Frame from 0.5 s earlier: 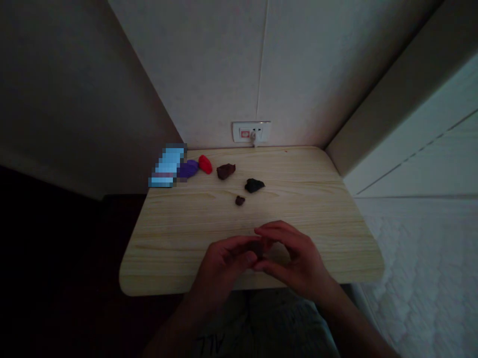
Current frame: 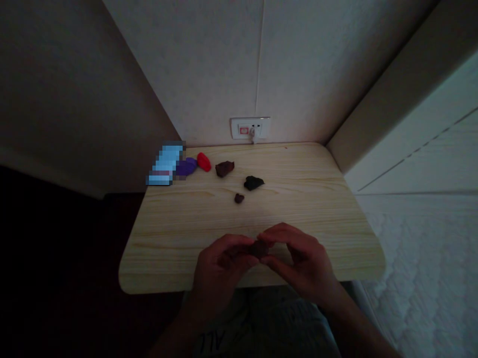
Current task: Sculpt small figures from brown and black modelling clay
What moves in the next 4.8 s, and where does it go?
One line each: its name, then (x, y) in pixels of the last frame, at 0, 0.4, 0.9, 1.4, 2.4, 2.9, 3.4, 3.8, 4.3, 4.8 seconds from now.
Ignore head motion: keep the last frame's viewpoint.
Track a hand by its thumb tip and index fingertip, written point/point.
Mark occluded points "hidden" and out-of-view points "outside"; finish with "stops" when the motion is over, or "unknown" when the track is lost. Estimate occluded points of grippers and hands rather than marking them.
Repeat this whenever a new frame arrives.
rounded brown clay lump: (259, 249) (261, 262) (261, 258) (259, 247) (261, 239) (258, 238) (260, 237) (255, 240) (252, 241) (250, 247)
left hand: (257, 255)/(253, 244) (261, 275)/(258, 254) (259, 269)/(258, 252) (255, 253)/(258, 243) (250, 257)/(258, 229) (253, 276)/(248, 230) (251, 283)/(250, 239) (249, 269)/(249, 229) (247, 243)/(246, 236) (247, 238)/(247, 239)
right hand: (263, 261)/(260, 239) (267, 270)/(262, 260) (265, 267)/(261, 253) (261, 257)/(256, 241) (263, 250)/(264, 238) (258, 250)/(262, 237) (259, 247)/(264, 236) (257, 252)/(259, 235) (250, 253)/(246, 233) (248, 260)/(243, 236)

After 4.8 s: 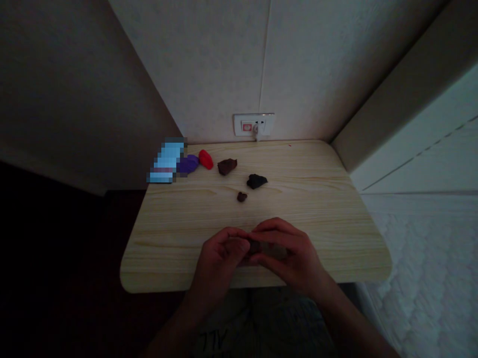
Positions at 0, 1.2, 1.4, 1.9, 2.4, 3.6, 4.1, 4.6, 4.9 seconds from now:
rounded brown clay lump: (253, 247) (256, 247) (256, 249) (257, 253) (258, 250) (253, 210) (230, 183) (215, 185) (223, 197)
left hand: (251, 238)/(250, 239) (255, 251)/(255, 242) (254, 251)/(255, 246) (256, 247)/(257, 244) (256, 248)/(258, 239) (253, 219)/(244, 209) (232, 184)/(227, 173) (217, 186)/(216, 181) (225, 199)/(224, 191)
right hand: (252, 260)/(247, 236) (256, 258)/(254, 242) (256, 263)/(251, 244) (255, 267)/(250, 246) (256, 264)/(252, 241) (258, 216)/(256, 200) (254, 185)/(249, 173) (244, 197)/(244, 188) (243, 201)/(245, 196)

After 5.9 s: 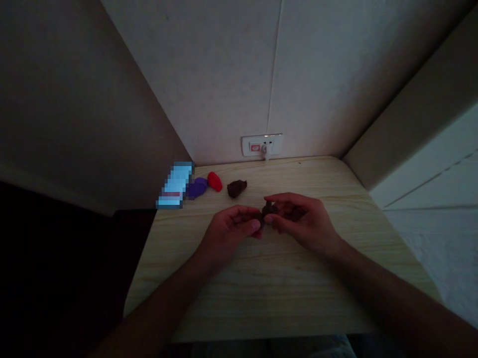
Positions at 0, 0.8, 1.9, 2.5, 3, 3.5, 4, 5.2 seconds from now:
rounded brown clay lump: (258, 220) (263, 223) (238, 211) (230, 204) (233, 208) (239, 211) (231, 206) (235, 206)
small brown clay figure piece: (267, 210) (267, 212) (255, 228) stops
left hand: (261, 223)/(259, 215) (263, 229)/(263, 221) (237, 210)/(238, 194) (226, 203)/(229, 194) (234, 207)/(235, 196) (239, 212)/(242, 202) (230, 207)/(231, 195) (241, 214)/(233, 202)
right hand: (266, 220)/(264, 201) (270, 221)/(260, 203) (263, 236)/(256, 231) (257, 238)/(250, 231) (259, 241)/(255, 232) (262, 228)/(255, 212) (237, 215)/(225, 205) (234, 210)/(235, 206)

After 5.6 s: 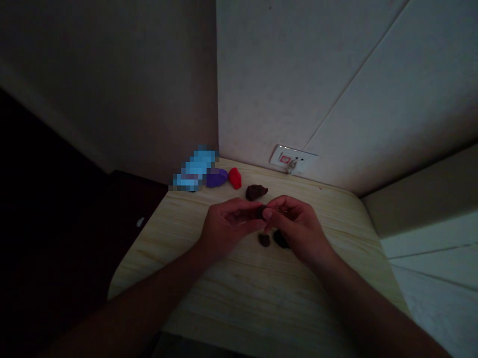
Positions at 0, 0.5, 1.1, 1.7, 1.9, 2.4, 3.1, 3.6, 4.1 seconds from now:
left hand: (268, 226)/(263, 206) (267, 226)/(264, 204) (265, 221)/(261, 201) (260, 215)/(258, 199) (263, 217)/(259, 202) (259, 214)/(259, 201) (260, 217)/(257, 204) (261, 214)/(257, 201) (262, 217)/(256, 203)
right hand: (262, 214)/(265, 213) (261, 213)/(262, 207) (262, 215)/(259, 206) (261, 219)/(259, 204) (260, 222)/(258, 203) (264, 213)/(259, 210) (258, 224)/(259, 206) (265, 214)/(257, 201) (261, 217)/(259, 208)

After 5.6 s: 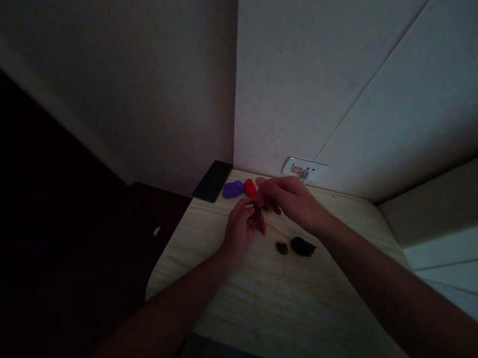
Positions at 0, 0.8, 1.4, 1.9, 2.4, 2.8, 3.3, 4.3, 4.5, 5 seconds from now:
rounded brown clay lump: (256, 212) hidden hidden hidden (270, 216) (270, 217) (286, 217) stops
left hand: (257, 209)/(259, 205) (272, 216)/(273, 226) (273, 218)/(276, 233) (273, 218)/(276, 230) (272, 217)/(273, 215) (273, 219)/(268, 211) (286, 217)/(285, 207) (283, 220)/(281, 212) stops
right hand: (252, 179)/(256, 205) (201, 195)/(216, 219) (206, 191)/(213, 218) (207, 193)/(212, 218) (239, 156)/(242, 185) (283, 224)/(279, 207) (283, 228)/(283, 206) (291, 227)/(289, 217) (293, 231)/(288, 220) (296, 234)/(294, 220)

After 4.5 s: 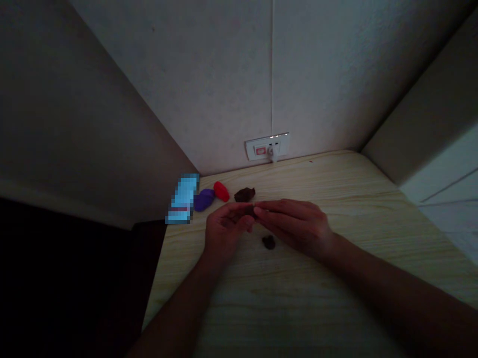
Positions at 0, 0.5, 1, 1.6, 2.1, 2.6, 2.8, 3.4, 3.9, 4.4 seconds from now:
left hand: (254, 215)/(252, 205) (252, 217)/(250, 206) (252, 217)/(252, 207) (255, 218)/(251, 208) (257, 220)/(252, 206) (259, 219)/(253, 208) (261, 220)/(255, 210) (263, 222)/(256, 211) (262, 220)/(254, 212) (265, 224)/(252, 208)
right hand: (264, 223)/(250, 216) (267, 226)/(250, 216) (262, 225)/(253, 210) (262, 224)/(248, 211) (262, 220)/(250, 206) (263, 225)/(248, 211) (262, 224)/(246, 211) (263, 224)/(246, 211) (263, 225)/(247, 211) (254, 214)/(252, 207)

